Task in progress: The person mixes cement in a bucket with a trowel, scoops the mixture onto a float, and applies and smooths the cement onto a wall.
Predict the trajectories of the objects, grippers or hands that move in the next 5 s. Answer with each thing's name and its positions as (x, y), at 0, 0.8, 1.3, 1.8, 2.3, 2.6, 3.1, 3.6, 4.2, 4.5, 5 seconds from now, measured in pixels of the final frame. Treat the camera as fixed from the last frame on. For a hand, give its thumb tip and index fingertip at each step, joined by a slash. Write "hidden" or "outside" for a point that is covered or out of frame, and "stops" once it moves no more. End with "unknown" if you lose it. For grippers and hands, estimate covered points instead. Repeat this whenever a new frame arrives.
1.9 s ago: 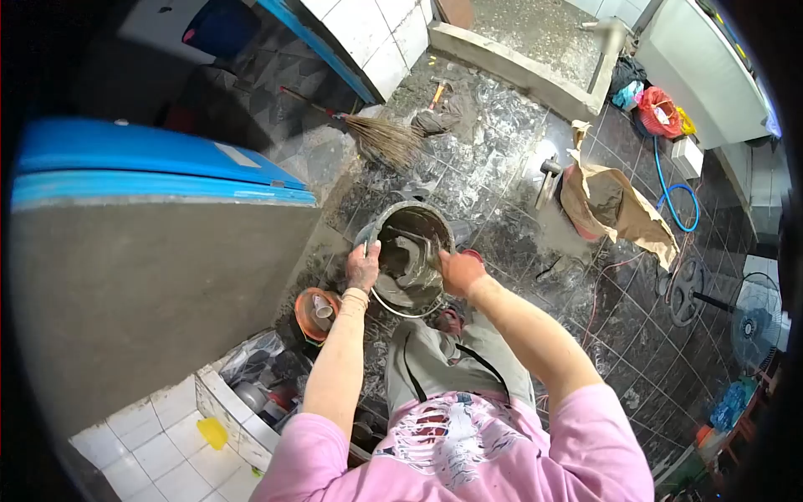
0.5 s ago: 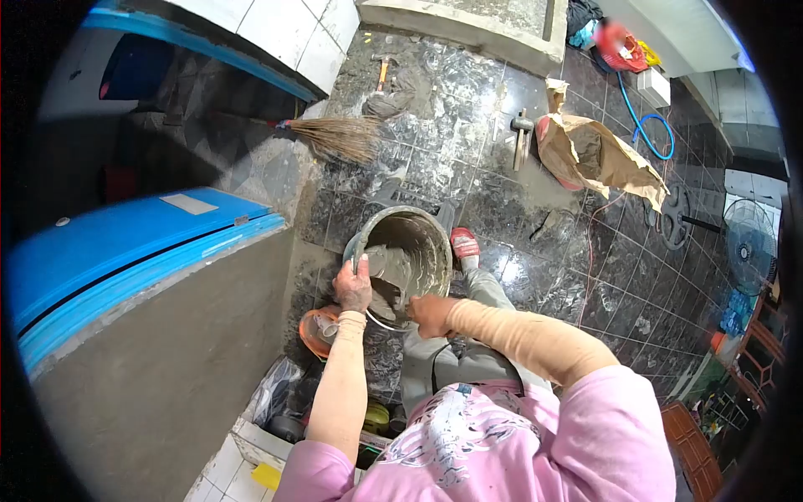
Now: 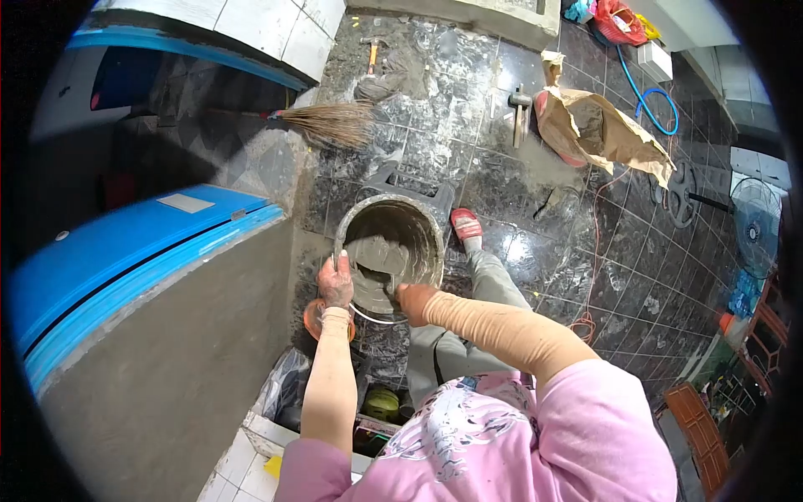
wooden-handled trowel: (381, 279) (402, 285) (387, 293) (408, 261) (414, 255) (396, 283) (413, 245) (402, 268) (392, 282) (392, 241) (378, 254)
left hand: (345, 250)/(346, 262) (368, 246)/(361, 255) (351, 249)/(350, 259) (354, 240)/(354, 249) (381, 254)/(374, 261) (376, 257)/(369, 270) (349, 251)/(347, 258) (350, 239)/(348, 251) (354, 241)/(351, 251) (354, 242)/(352, 253) (347, 250)/(348, 261)
right hand: (415, 314)/(411, 294) (434, 313)/(426, 292) (410, 316)/(414, 320) (452, 284)/(446, 267) (435, 289)/(436, 283) (409, 311)/(415, 309) (436, 280)/(441, 265) (447, 293)/(441, 277) (431, 301)/(428, 288) (419, 276)/(416, 258) (413, 281)/(408, 265)

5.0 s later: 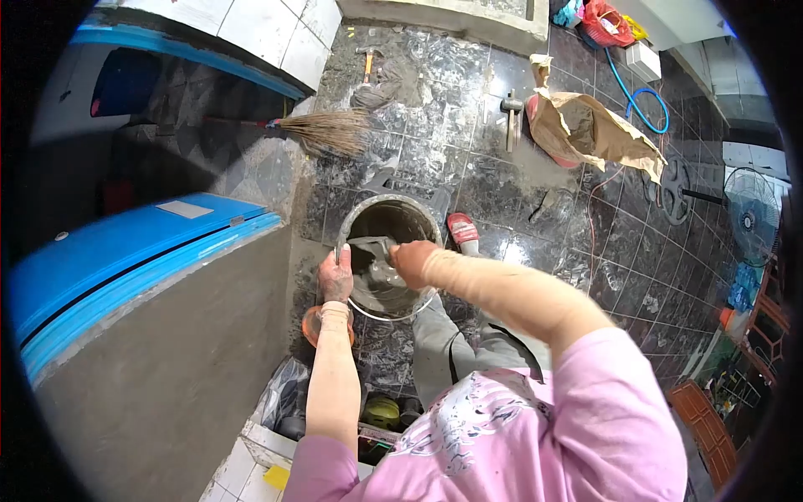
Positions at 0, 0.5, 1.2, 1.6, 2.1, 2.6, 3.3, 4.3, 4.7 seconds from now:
wooden-handled trowel: (376, 250) (407, 244) (411, 275) (393, 268) (409, 245) (402, 267) (424, 262) (398, 289) (392, 297)
left hand: (345, 246)/(347, 258) (354, 246)/(352, 254) (357, 253)/(356, 260) (355, 264)/(355, 274) (352, 245)/(350, 252) (345, 244)/(344, 253) (371, 266)/(370, 278) (350, 288)/(359, 293) (348, 328)/(363, 305)
right hand: (411, 275)/(406, 260) (441, 270)/(434, 258) (453, 294)/(456, 295) (425, 290)/(425, 280) (445, 264)/(438, 254) (435, 282)/(439, 276) (452, 275)/(448, 258) (455, 305)/(438, 297) (450, 313)/(441, 306)

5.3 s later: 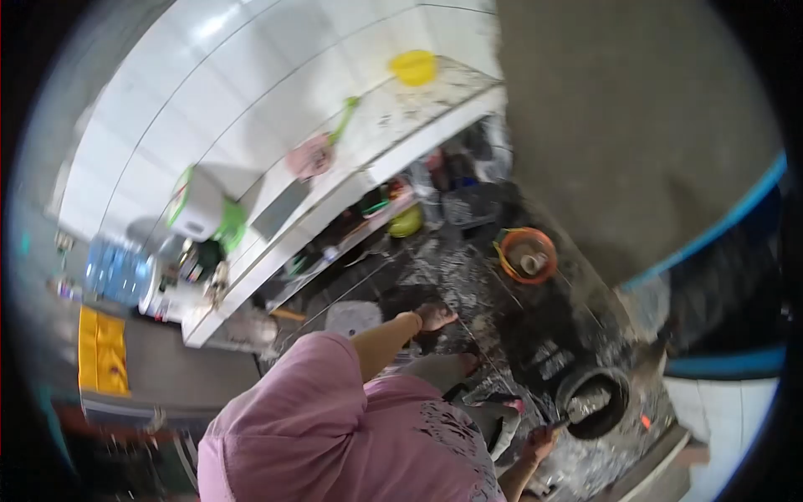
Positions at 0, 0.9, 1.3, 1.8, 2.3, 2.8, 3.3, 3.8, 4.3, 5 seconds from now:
wooden-handled trowel: (578, 410) (541, 406) hidden hidden hidden hidden hidden hidden hidden hidden
rectangular blue-grey plastering float: (280, 210) (280, 210) (281, 208) (294, 219) (295, 223) (386, 319) (512, 423) (533, 388) (510, 349) (540, 342)
left hand: (458, 317)/(442, 322) (287, 261)/(286, 263) (260, 216)/(257, 212) (272, 216)/(268, 222) (275, 226)/(278, 227) (340, 318)/(354, 319) (465, 418)/(477, 436) (507, 412)/(518, 411) (495, 356)/(502, 361) (527, 354)/(531, 354)
right hand: (552, 426)/(546, 432) (529, 399)/(535, 399) (302, 285)/(306, 284) (328, 296)/(330, 299) (356, 318)/(358, 320) (372, 339)/(374, 333) (466, 488)/(481, 475) (511, 473)/(517, 461) (564, 448)/(561, 449) (565, 418)/(569, 410)

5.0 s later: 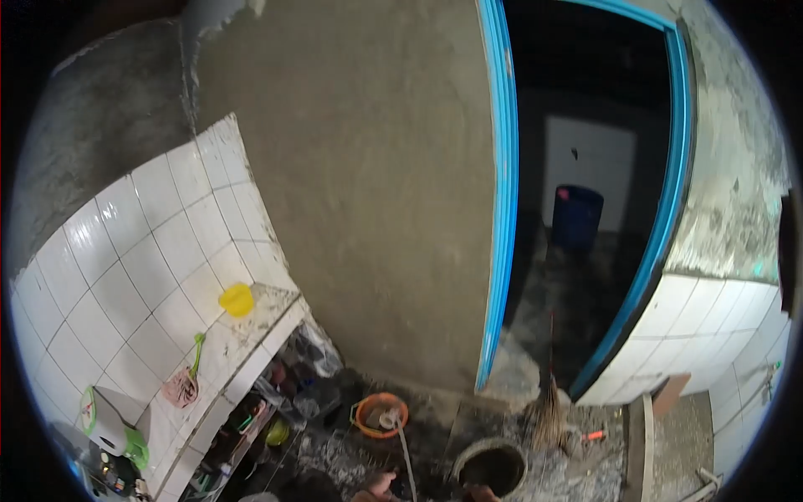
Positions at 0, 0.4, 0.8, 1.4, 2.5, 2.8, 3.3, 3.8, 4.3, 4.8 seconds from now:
wooden-handled trowel: hidden hidden (497, 478) (515, 482) (487, 487) (496, 480) (491, 484) (507, 478) (502, 460) (504, 452)
rectangular blue-grey plastering float: (406, 462) (421, 448) (434, 434) (481, 446) (474, 450) (455, 445) (441, 444) (461, 466) (489, 459) (484, 466)

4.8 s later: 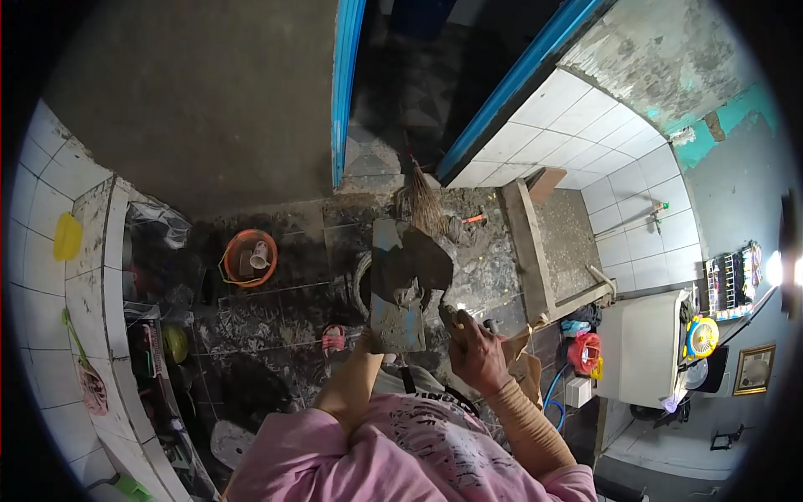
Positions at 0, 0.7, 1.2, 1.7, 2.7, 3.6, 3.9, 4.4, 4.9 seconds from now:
wooden-handled trowel: (430, 271) (414, 290) (383, 295) (381, 294) (416, 344) (418, 313) (393, 302) hidden hidden
rectangular blue-grey plastering float: (397, 286) (348, 317) (344, 316) (336, 305) hidden hidden hidden (486, 293) (591, 255)
left hand: (386, 291)/(406, 289) (337, 310)/(354, 303) (330, 313)/(344, 306) (330, 295)/(349, 292) unknown
right hand: (457, 341)/(464, 312) (432, 311)/(431, 307) (393, 309)/(393, 311) (398, 331)/(397, 324) (440, 417)/(450, 391) (443, 371)/(445, 358) (401, 320)/(406, 320) (503, 360)/(503, 353) (586, 342)/(582, 339)

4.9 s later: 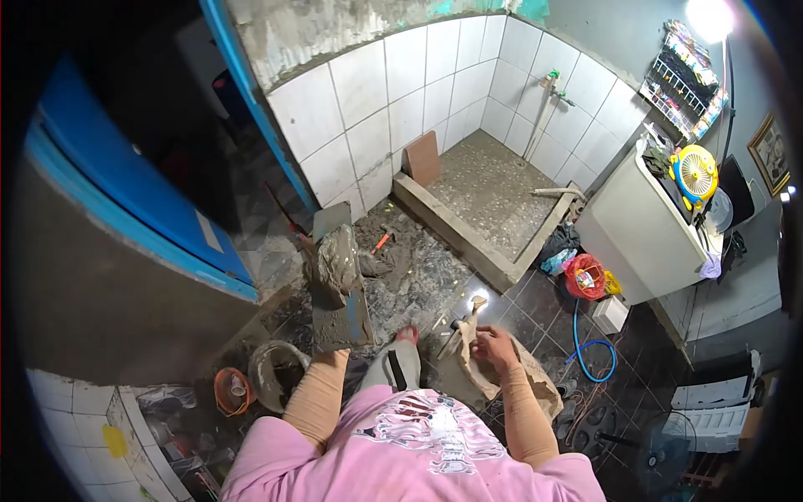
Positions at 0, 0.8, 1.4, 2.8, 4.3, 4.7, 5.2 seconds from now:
rectangular blue-grey plastering float: (339, 276) (459, 62) (514, 29) outside outside outside outside
left hand: (328, 280)/(343, 264) (451, 57)/(463, 57) (509, 29)/(515, 28) outside outside outside outside
right hand: (480, 334)/(477, 330) (557, 184)/(555, 185) (576, 85)/(575, 86) outside outside outside outside

